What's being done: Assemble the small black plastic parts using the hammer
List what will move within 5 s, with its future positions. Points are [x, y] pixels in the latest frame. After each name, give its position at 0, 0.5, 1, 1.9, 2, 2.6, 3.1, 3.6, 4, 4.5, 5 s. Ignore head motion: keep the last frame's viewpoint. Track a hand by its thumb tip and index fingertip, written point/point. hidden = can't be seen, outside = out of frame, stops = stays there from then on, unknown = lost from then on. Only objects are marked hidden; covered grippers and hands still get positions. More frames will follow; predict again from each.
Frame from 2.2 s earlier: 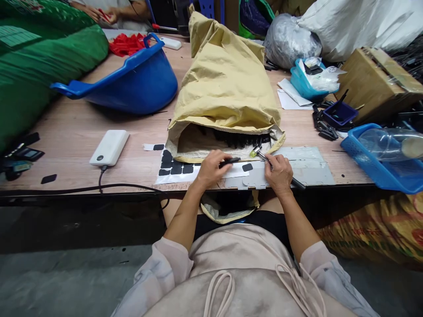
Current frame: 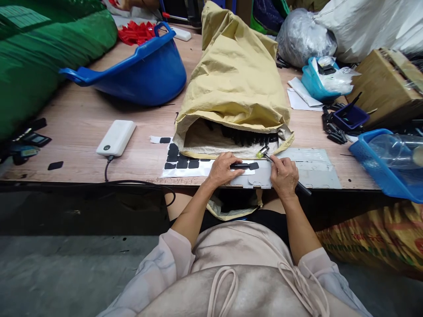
small hammer with yellow-green tip: [282, 169] [281, 169] [281, 169] [280, 168] [281, 168] [281, 170] [266, 177] [262, 179] [267, 181] [284, 169] [284, 168]
small black plastic part: [240, 166] [248, 190] hidden hidden hidden hidden hidden hidden hidden hidden hidden
small black plastic part: hidden hidden hidden hidden hidden [240, 162] [239, 162] [237, 161] [239, 162] [240, 162] [251, 206]
left hand: [242, 170]/[242, 164] [251, 193]/[253, 190] [236, 208]/[240, 202] [211, 128]/[209, 128] [211, 133]/[208, 133] [241, 166]/[240, 161] [241, 165]/[241, 160] [241, 165]/[241, 161] [241, 164]/[242, 160] [241, 166]/[240, 161] [254, 209]/[255, 204]
right hand: [274, 165]/[271, 156] [274, 163]/[271, 156] [274, 164]/[271, 156] [273, 164]/[270, 157] [273, 163]/[270, 156] [273, 163]/[271, 156] [259, 168]/[254, 159] [256, 171]/[248, 162] [262, 172]/[254, 163] [276, 163]/[272, 156] [274, 163]/[272, 156]

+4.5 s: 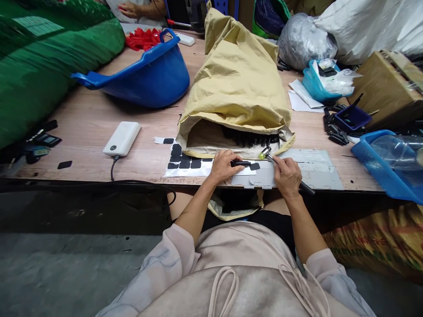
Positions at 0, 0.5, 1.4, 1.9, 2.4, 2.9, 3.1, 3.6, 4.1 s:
small hammer with yellow-green tip: [285, 170] [284, 169] [283, 169] [284, 169] [283, 169] [283, 169] [284, 169] [263, 176] [266, 176]
small black plastic part: [241, 163] [252, 207] hidden hidden hidden hidden hidden hidden hidden
left hand: [242, 167]/[241, 162] [254, 209]/[256, 205] [220, 132]/[220, 135] [221, 134]/[219, 134] [221, 134]/[217, 136] [236, 163]/[237, 159] [238, 164]/[238, 159] stops
right hand: [276, 163]/[273, 157] [275, 164]/[272, 157] [275, 164]/[272, 157] [275, 164]/[272, 157] [275, 164]/[273, 157] [275, 164]/[273, 157] [275, 163]/[274, 157] [256, 169]/[249, 160] [258, 168]/[251, 159]

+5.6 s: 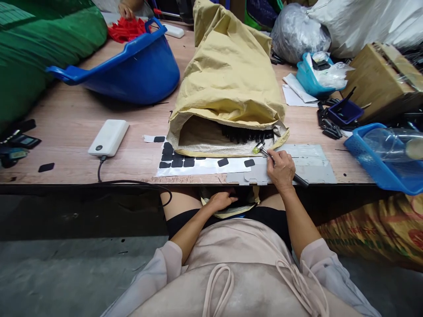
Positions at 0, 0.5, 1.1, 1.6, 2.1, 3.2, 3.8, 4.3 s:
small hammer with yellow-green tip: [278, 163] [278, 164] [278, 163] [278, 162] [276, 167] [263, 176] [281, 165] [279, 165]
small black plastic part: hidden hidden [220, 131] [237, 159] [238, 161] [237, 160] [239, 160] [252, 184]
left hand: [237, 199]/[237, 197] [249, 176]/[249, 177] [224, 130]/[221, 133] [235, 162]/[237, 159] [236, 164]/[238, 159] [236, 163]/[240, 158] [238, 164]/[238, 159] [248, 188]/[248, 182]
right hand: [270, 157]/[267, 152] [269, 158]/[267, 151] [269, 158]/[267, 152] [270, 158]/[268, 152] [268, 158]/[265, 151] [257, 168]/[249, 159] [272, 159]/[268, 153] [270, 160]/[268, 154]

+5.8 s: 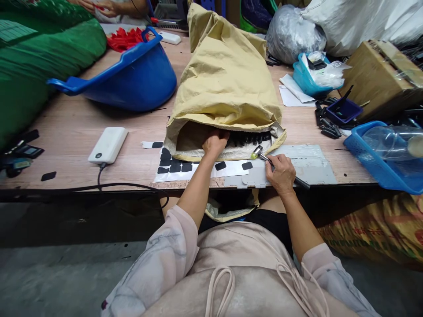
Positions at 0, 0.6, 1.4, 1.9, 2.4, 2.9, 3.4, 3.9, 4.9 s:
small hammer with yellow-green tip: [278, 166] [278, 166] [277, 168] [258, 178] [263, 178] [279, 165] stops
small black plastic part: hidden [213, 134] [236, 163] [233, 163] [235, 163] [235, 164] [246, 192] hidden hidden
left hand: [226, 134]/[222, 135] [215, 136]/[213, 137] [236, 166]/[236, 162] [237, 166]/[236, 163] [236, 166]/[237, 162] [237, 167]/[236, 163] [248, 196]/[249, 191] [235, 211]/[237, 207] [232, 167]/[234, 163]
right hand: [267, 162]/[266, 157] [267, 161]/[266, 157] [267, 161]/[265, 158] [249, 171]/[242, 161] [256, 170]/[248, 161] [268, 159]/[265, 153] stops

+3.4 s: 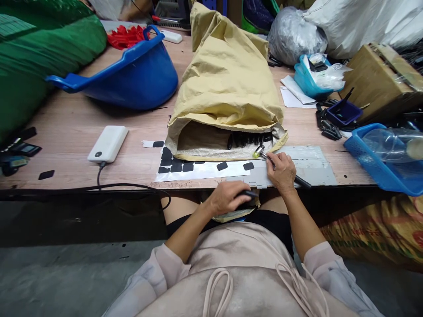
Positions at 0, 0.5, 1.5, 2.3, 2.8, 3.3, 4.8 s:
small hammer with yellow-green tip: [280, 166] [279, 166] [279, 166] [265, 176] [261, 177] [271, 173] [280, 163]
left hand: [250, 197]/[251, 192] [236, 211]/[238, 208] [233, 167]/[235, 164] [237, 167]/[237, 163] [237, 167]/[236, 164] [236, 166]/[237, 163] [236, 211]/[237, 208]
right hand: [268, 160]/[267, 155] [268, 160]/[266, 154] [268, 160]/[266, 155] [256, 166]/[249, 157] [251, 169]/[243, 161] [262, 165]/[256, 156] [268, 159]/[265, 154]

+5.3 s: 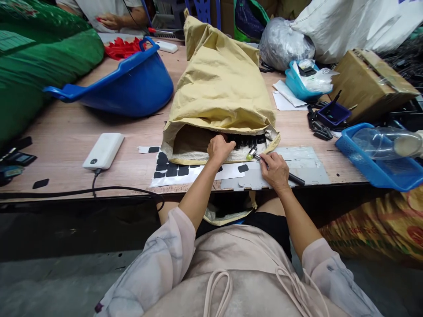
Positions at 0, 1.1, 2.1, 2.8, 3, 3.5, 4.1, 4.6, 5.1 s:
small hammer with yellow-green tip: [273, 166] [274, 165] [258, 177] [275, 166] stops
small black plastic part: [229, 139] [233, 167] [233, 166] [233, 168] [233, 168] [246, 207] hidden hidden hidden
small black plastic part: hidden hidden hidden hidden hidden hidden hidden [226, 141] [233, 166]
left hand: [232, 143]/[229, 143] [235, 170]/[234, 165] [235, 171]/[235, 166] [233, 171]/[234, 167] [234, 170]/[233, 167] [246, 210]/[248, 206] [240, 163]/[241, 165] [228, 144]/[227, 141] [236, 170]/[236, 165]
right hand: [262, 160]/[260, 156] [263, 159]/[261, 156] [248, 172]/[240, 163] [264, 159]/[260, 155] stops

